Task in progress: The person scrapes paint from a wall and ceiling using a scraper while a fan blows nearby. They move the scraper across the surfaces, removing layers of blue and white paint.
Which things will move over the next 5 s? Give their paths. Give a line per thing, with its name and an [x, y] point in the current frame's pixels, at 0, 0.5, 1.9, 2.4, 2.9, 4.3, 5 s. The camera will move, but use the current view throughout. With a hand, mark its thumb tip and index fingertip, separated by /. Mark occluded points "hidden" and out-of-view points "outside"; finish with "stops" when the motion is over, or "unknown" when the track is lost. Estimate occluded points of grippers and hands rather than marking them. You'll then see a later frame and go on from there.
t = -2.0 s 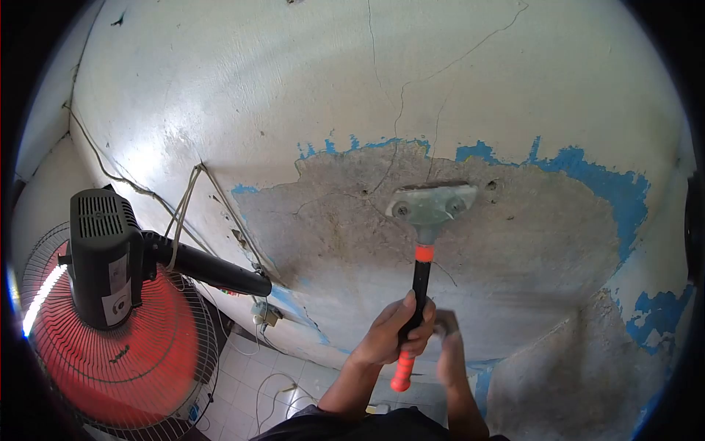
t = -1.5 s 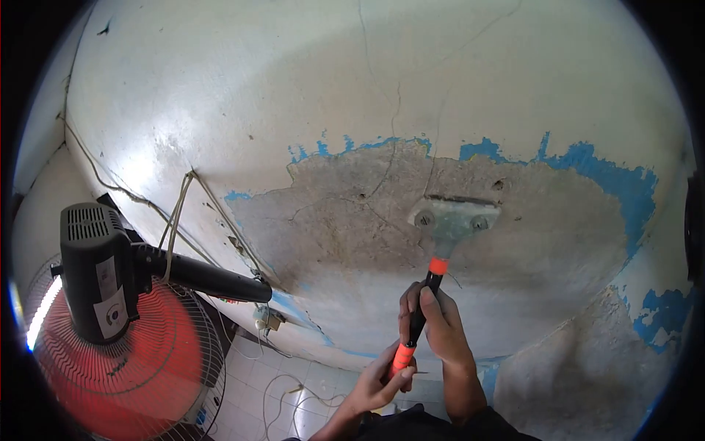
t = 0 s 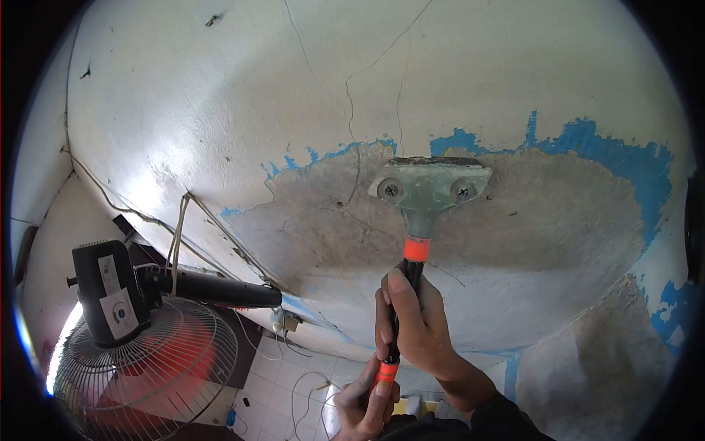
paint scraper with black and orange handle: [416, 250] [418, 246] [398, 250] [396, 244] [397, 242] [411, 243] [402, 249]
left hand: [380, 384]/[370, 348] [389, 385]/[377, 349] [368, 383]/[361, 347] [365, 382]/[357, 345] [365, 382]/[351, 342] [361, 383]/[361, 349] [359, 379]/[357, 346]
right hand: [395, 275]/[388, 301] [396, 278]/[394, 308] [372, 274]/[370, 313] [368, 271]/[367, 312] [370, 269]/[369, 295] [378, 268]/[373, 304] [368, 275]/[368, 303]

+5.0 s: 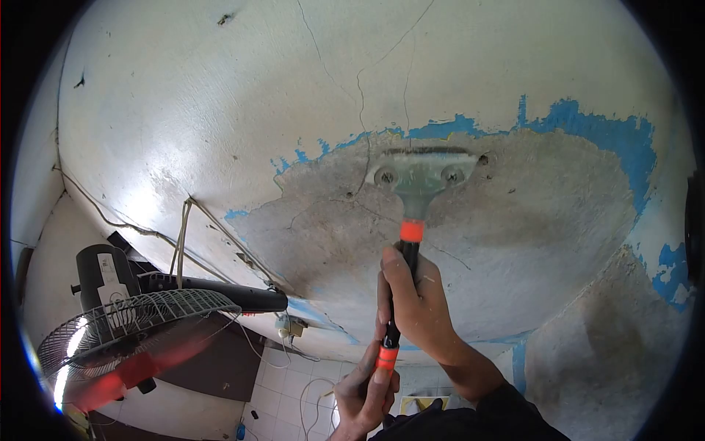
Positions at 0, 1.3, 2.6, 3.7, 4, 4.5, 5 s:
paint scraper with black and orange handle: [412, 232] [418, 220] [408, 221] [430, 219] [439, 216] [443, 230] [441, 217]
left hand: [382, 366]/[375, 335] [380, 366]/[373, 332] [372, 366]/[367, 332] [393, 370]/[380, 337] [405, 370]/[394, 337] [425, 373]/[408, 340] [438, 369]/[417, 334]
right hand: [385, 256]/[386, 285] [393, 241]/[390, 283] [381, 249]/[382, 279] [408, 244]/[404, 292] [417, 241]/[413, 276] [427, 256]/[427, 293] [426, 249]/[435, 292]

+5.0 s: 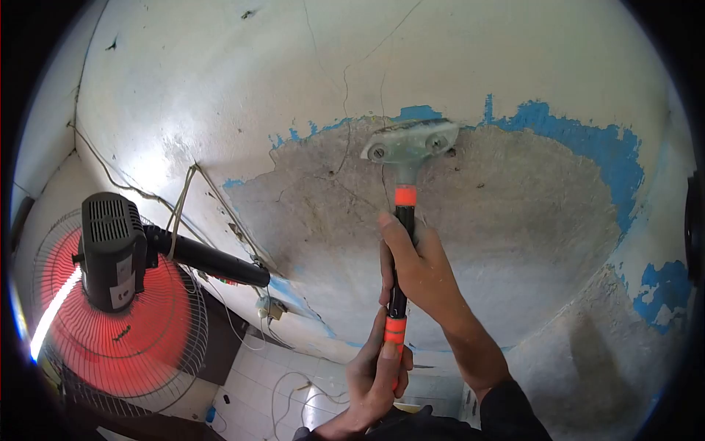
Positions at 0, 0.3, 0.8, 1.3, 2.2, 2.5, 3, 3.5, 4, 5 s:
paint scraper with black and orange handle: [405, 196] [405, 194] [414, 189] [415, 200] [409, 200] [406, 201] [405, 197] [397, 189] [389, 187] [412, 196]
right hand: [384, 218]/[391, 261] [385, 217]/[390, 255] [393, 210]/[397, 256] [394, 218]/[393, 258] [388, 213]/[389, 263] [386, 213]/[387, 263] [384, 215]/[383, 260] [371, 209]/[364, 253] [364, 205]/[352, 254] [388, 207]/[376, 254]

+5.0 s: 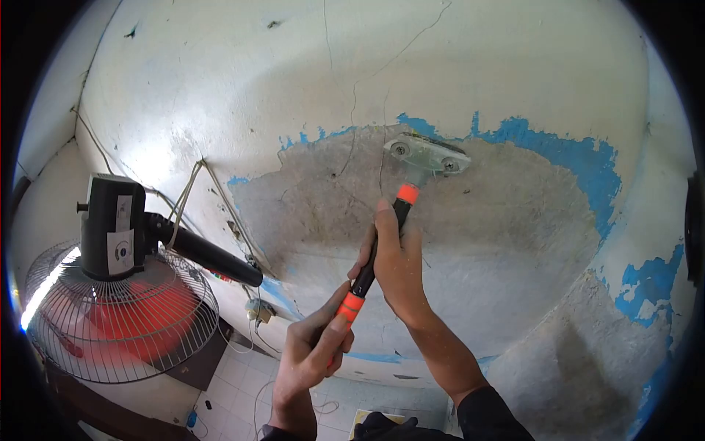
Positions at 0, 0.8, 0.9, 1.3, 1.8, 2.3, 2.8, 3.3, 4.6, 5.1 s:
paint scraper with black and orange handle: [408, 194] [413, 192] [418, 187] [412, 215] [411, 197] [419, 189] [427, 195] [426, 203] [388, 205] [394, 202]
left hand: [343, 317]/[343, 290] [344, 315]/[347, 287] [351, 313]/[354, 285] [353, 335]/[366, 304] [347, 316]/[377, 293] [352, 304]/[379, 286] [355, 311]/[380, 289] [360, 316]/[382, 295] [328, 312]/[350, 293] [347, 310]/[362, 296]
right hand: [387, 202]/[374, 244] [393, 195]/[381, 223] [400, 196]/[387, 222] [419, 225]/[384, 234] [412, 202]/[384, 222] [417, 193]/[390, 214] [427, 199]/[397, 220] [428, 206]/[398, 229] [388, 208]/[361, 232] [401, 202]/[368, 229]

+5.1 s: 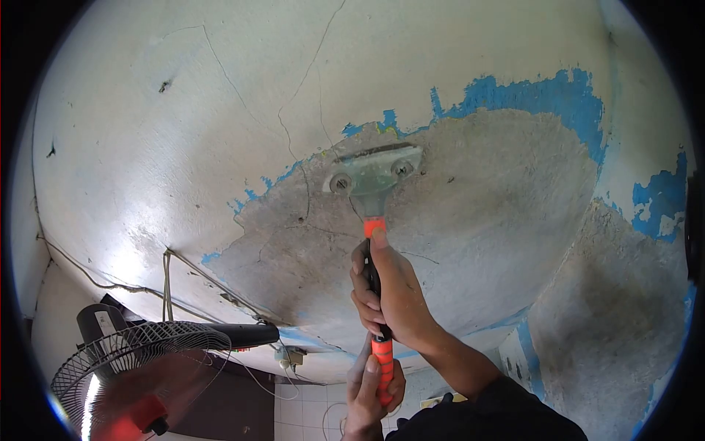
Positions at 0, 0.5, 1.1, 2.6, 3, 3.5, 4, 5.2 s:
paint scraper with black and orange handle: [374, 227] [383, 215] [385, 207] [397, 224] [394, 212] [393, 211] [386, 225] [418, 215]
left hand: [370, 357]/[381, 328] [380, 358]/[392, 331] [386, 357]/[402, 328] [414, 367]/[435, 342] [417, 361]/[445, 345] [420, 355]/[448, 342] [417, 359]/[431, 328] [429, 356]/[440, 329]
right hand: [383, 232]/[358, 272] [393, 217]/[370, 265] [393, 209]/[375, 261] [407, 226]/[397, 278] [402, 212]/[398, 267] [401, 214]/[401, 266] [390, 232]/[394, 278] [426, 221]/[420, 268]

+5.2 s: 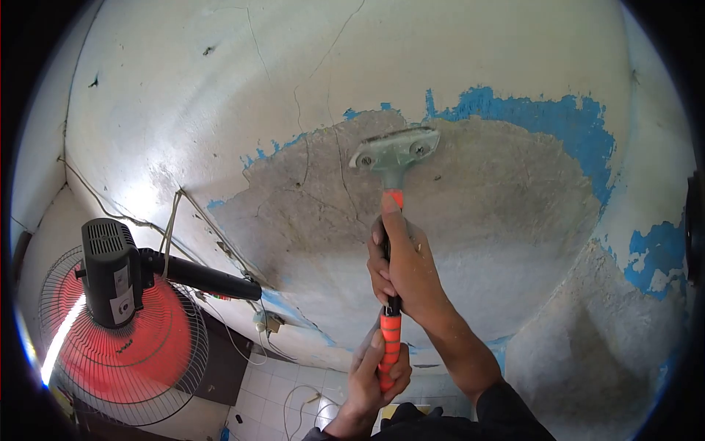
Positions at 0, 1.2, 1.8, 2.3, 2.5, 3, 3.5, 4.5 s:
left hand: [375, 333]/[396, 315] [391, 328]/[413, 310] [382, 338]/[402, 319] [381, 335]/[404, 316] [379, 333]/[401, 310] [386, 331]/[407, 310] [382, 326]/[406, 308] [374, 332]/[395, 315]
right hand: [392, 200]/[382, 244] [404, 194]/[393, 241] [390, 206]/[381, 251] [394, 195]/[385, 241] [393, 190]/[382, 238] [393, 188]/[383, 237] [389, 185]/[382, 236] [379, 199]/[375, 244]

